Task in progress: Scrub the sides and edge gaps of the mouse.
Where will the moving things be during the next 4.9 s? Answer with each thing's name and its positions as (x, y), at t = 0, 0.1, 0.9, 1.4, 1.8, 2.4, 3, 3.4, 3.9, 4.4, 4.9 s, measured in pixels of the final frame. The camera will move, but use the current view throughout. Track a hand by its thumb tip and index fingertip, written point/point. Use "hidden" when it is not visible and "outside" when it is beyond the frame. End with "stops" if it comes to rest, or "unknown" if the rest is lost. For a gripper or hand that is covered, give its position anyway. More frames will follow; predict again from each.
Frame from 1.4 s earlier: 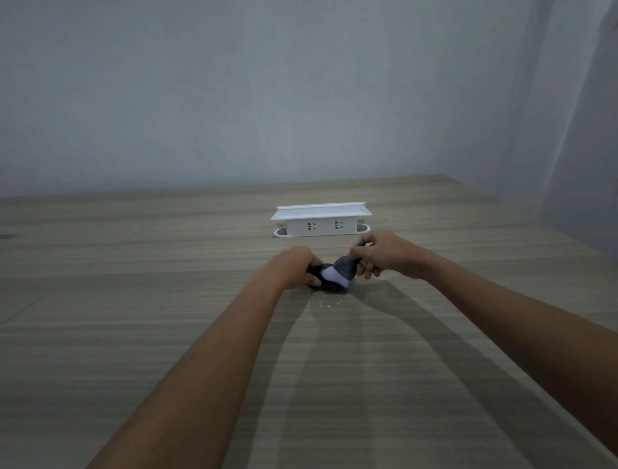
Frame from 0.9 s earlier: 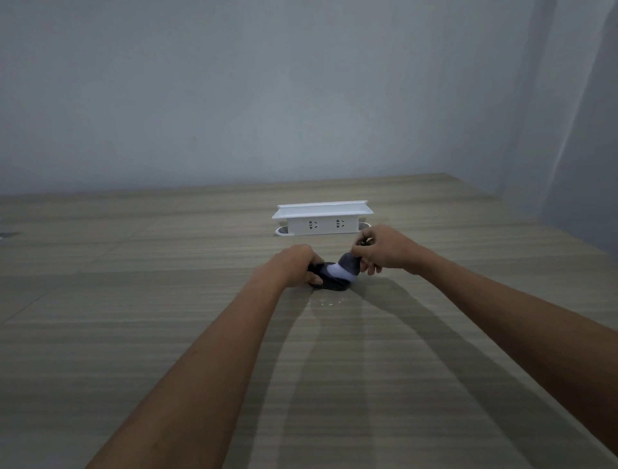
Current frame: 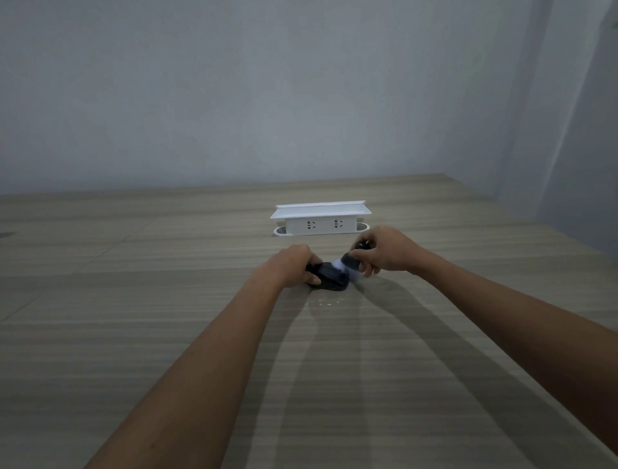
black-handled brush with white bristles: (353, 260) (349, 265) (353, 261) (349, 260) (341, 264) (347, 264) (345, 275) (346, 275) (336, 279) (343, 270) (348, 267)
right hand: (355, 251)/(355, 256) (351, 256)/(352, 261) (358, 252)/(360, 260) (355, 252)/(354, 260) (340, 263)/(351, 262) (358, 264)/(356, 265) (357, 274)/(356, 272) (353, 276)/(353, 272) (344, 279)/(347, 274) (348, 270)/(350, 266) (352, 269)/(354, 266)

